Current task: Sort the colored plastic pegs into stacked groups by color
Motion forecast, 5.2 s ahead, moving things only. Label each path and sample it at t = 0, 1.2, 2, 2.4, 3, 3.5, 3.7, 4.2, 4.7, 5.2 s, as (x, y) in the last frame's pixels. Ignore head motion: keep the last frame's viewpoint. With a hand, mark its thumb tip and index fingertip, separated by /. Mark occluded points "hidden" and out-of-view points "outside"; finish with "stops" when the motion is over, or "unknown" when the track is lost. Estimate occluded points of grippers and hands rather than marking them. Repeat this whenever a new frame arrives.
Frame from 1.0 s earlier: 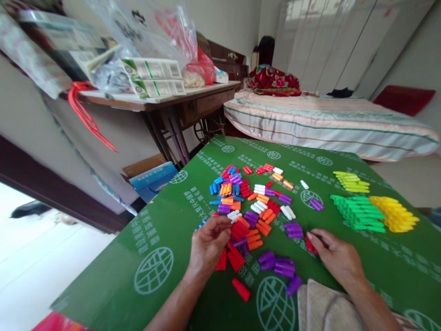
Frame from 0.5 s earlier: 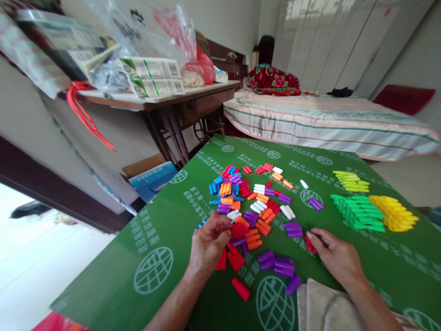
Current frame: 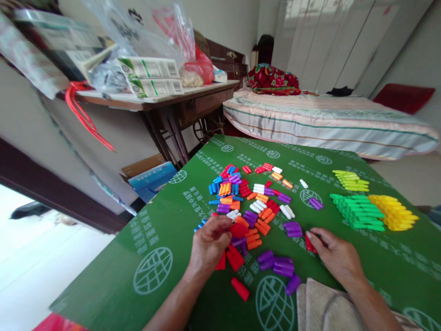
red peg block: (239, 230) (241, 227) (242, 226) (241, 227) (241, 229) (239, 229) (240, 228) (246, 228) (249, 231) (271, 214)
left hand: (231, 234)/(233, 225) (235, 231)/(233, 235) (236, 230)/(237, 234) (235, 229)/(236, 233) (237, 227)/(236, 232) (236, 228)/(234, 230) (237, 230)/(236, 231) (241, 234)/(237, 233) (243, 240)/(240, 239) (241, 234)/(238, 231)
right hand: (309, 235)/(308, 234) (309, 235)/(309, 234) (308, 236)/(308, 234) (308, 235)/(308, 234) (309, 234)/(309, 233) (311, 234)/(312, 231) (294, 238)/(292, 230) (244, 241)/(241, 220) (251, 242)/(247, 220) (272, 225)/(271, 207)

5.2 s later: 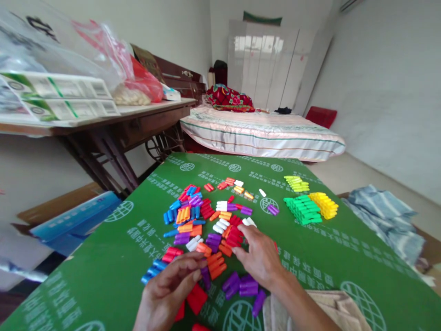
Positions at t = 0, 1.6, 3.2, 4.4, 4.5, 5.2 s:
red peg block: (235, 236) (271, 211) (270, 219) (260, 211) (264, 197) (276, 186)
left hand: (201, 272)/(199, 269) (158, 204)/(153, 204) (177, 191)/(170, 188) stops
right hand: (236, 248)/(235, 229) (269, 216)/(270, 213) (275, 229)/(270, 219) (265, 219)/(267, 214) (266, 206)/(271, 203) (282, 187)/(273, 185)

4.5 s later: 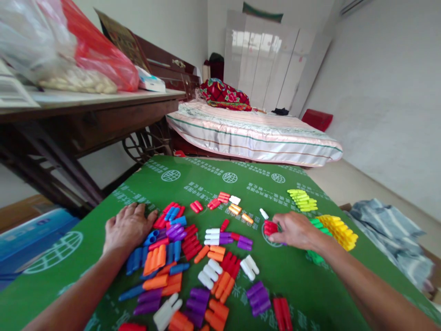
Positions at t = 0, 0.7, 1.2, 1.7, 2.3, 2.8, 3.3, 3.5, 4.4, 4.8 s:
red peg block: (271, 228) (282, 207) (283, 204) (285, 204) (287, 206) stops
red peg block: (192, 243) (192, 243) (192, 243) (192, 243) (192, 243) (192, 243) (191, 253) (190, 253) (279, 196) (280, 197)
right hand: (272, 237)/(278, 232) (289, 207)/(277, 202) (286, 210)/(284, 205) (286, 212)/(284, 204) (267, 213)/(264, 206) (203, 255)/(204, 250) (195, 263)/(199, 252) (196, 263)/(199, 253) (282, 202)/(279, 193) (277, 200)/(276, 194)

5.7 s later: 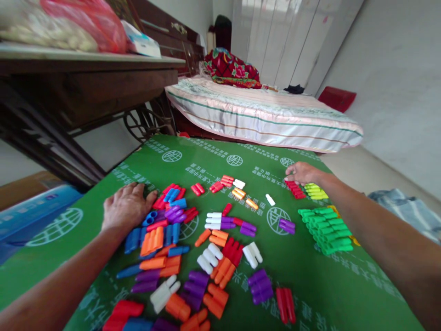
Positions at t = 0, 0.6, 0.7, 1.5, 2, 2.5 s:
right hand: (285, 180)/(285, 179) (244, 237)/(248, 230) (243, 236)/(249, 230) (240, 225)/(239, 221) (238, 222)/(240, 226) (237, 226)/(241, 232)

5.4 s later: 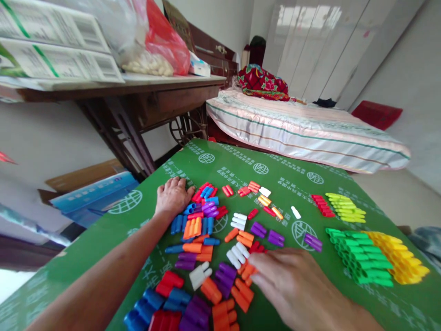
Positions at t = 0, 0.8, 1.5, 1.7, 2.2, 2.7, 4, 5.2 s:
single red peg: (253, 214) (288, 197) (312, 185) (313, 189) (313, 191) (314, 192) (316, 194) hidden
red peg block: (257, 248) (257, 248) (257, 248) (257, 248) (257, 248) (257, 248) (259, 259) (318, 195)

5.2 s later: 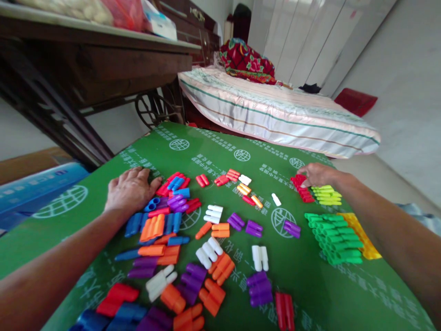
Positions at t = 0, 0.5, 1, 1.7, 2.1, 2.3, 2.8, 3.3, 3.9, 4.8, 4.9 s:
red peg block: (285, 311) (285, 311) (285, 311) (285, 311) (285, 311) (285, 311) (285, 305) (303, 248) (308, 193) stops
right hand: (302, 187)/(297, 175) (301, 189)/(296, 175) (302, 188)/(296, 176) (305, 186)/(298, 176) (299, 222)/(289, 209) (290, 270)/(289, 268) (287, 314)/(294, 309) (308, 257)/(304, 252) (313, 194)/(309, 187) stops

